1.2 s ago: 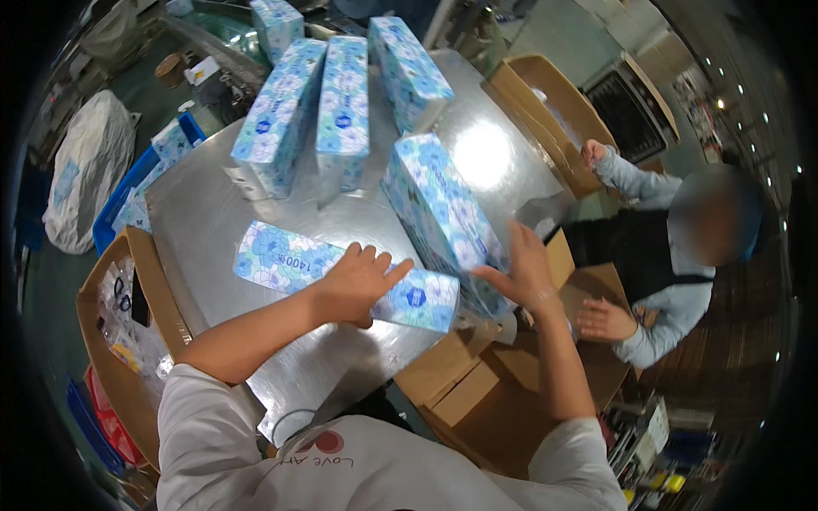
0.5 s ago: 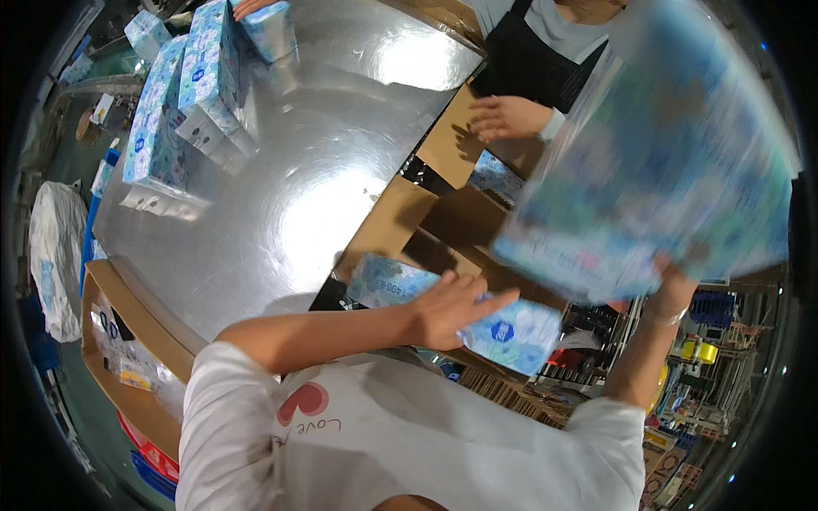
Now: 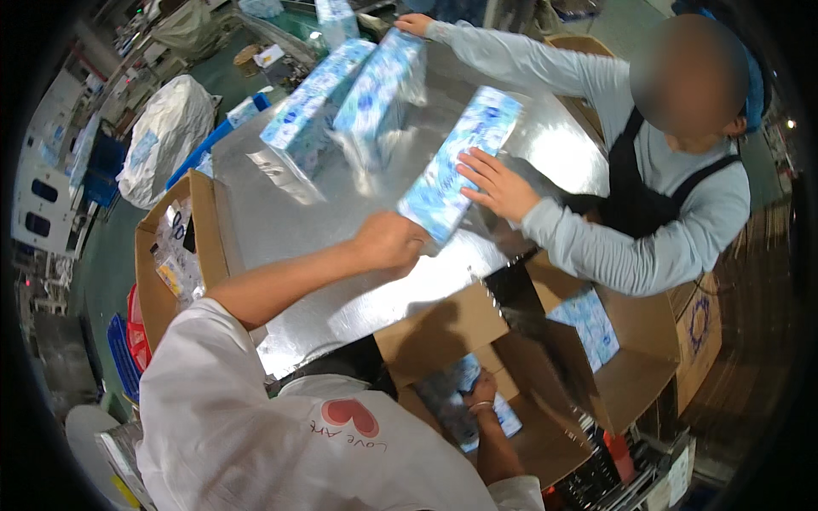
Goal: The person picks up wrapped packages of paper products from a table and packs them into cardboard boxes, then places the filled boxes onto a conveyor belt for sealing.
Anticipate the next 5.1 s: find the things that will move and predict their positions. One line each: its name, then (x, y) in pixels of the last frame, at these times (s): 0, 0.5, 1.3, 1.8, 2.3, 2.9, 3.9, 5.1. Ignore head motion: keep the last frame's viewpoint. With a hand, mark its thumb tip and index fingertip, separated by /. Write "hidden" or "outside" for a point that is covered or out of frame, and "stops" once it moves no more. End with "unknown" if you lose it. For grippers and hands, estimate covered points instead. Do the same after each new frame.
blue floral tissue pack: (488, 396) (476, 406) (473, 401) (473, 401) (473, 401) (473, 401) (473, 401) hidden
blue floral tissue pack: (460, 164) (435, 177) (435, 177) hidden hidden hidden hidden hidden
blue floral tissue pack: (316, 102) (358, 119) (468, 144) hidden hidden hidden hidden hidden
blue floral tissue pack: (336, 20) (336, 20) (336, 20) (411, 70) (392, 175) (487, 256) (458, 343) hidden
blue floral tissue pack: hidden hidden (263, 21) (263, 21) (263, 21) (263, 21) (263, 21) (244, 158)
blue floral tissue pack: hidden hidden hidden hidden hidden hidden (317, 17) (315, 157)
small clear plastic piece: hidden hidden hidden hidden (203, 303) (379, 356) hidden hidden
left hand: (414, 250)/(421, 242) (308, 165)/(303, 133) (249, 243)/(243, 233) (238, 313)/(237, 318) (199, 294)/(203, 295) (358, 342)/(365, 341) (354, 117)/(354, 103) (322, 237)/(319, 227)
right hand: (463, 389)/(480, 368) (464, 372)/(469, 367) (424, 322)/(426, 300) (408, 85)/(429, 50) (412, 198)/(422, 131) (545, 321)/(588, 279) (439, 225)/(444, 197) (328, 151)/(349, 131)

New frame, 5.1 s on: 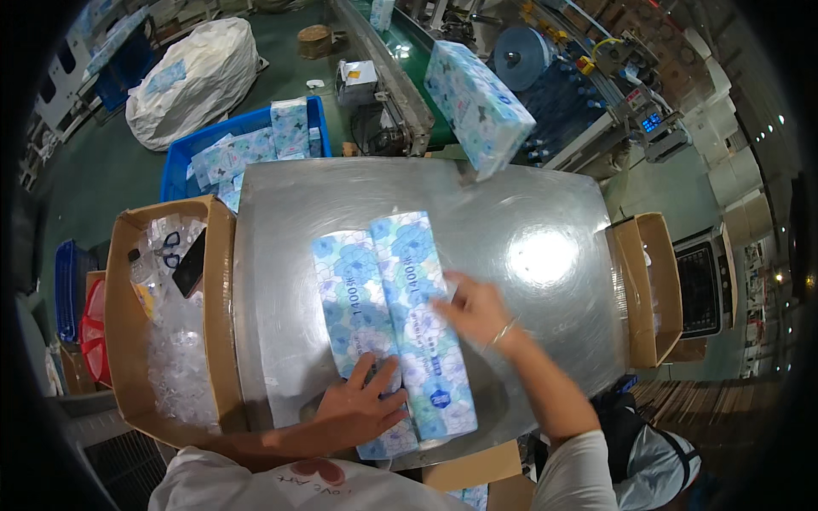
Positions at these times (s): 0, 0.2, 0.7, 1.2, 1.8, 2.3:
blue floral tissue pack: (359, 335) (359, 333) (376, 320) (422, 359) outside outside
blue floral tissue pack: (423, 322) (439, 314) (449, 323) (468, 351) outside outside
blue floral tissue pack: (477, 105) (477, 105) (463, 303) (552, 406) outside outside
left hand: (403, 414)/(400, 401) (396, 415)/(399, 399) (370, 315)/(361, 286) (373, 295)/(390, 284) outside/(479, 502) (433, 510)/(468, 492)
right hand: (434, 310)/(454, 278) (477, 206)/(496, 181) (499, 372)/(514, 321) (534, 395)/(519, 362) outside/(496, 505) outside

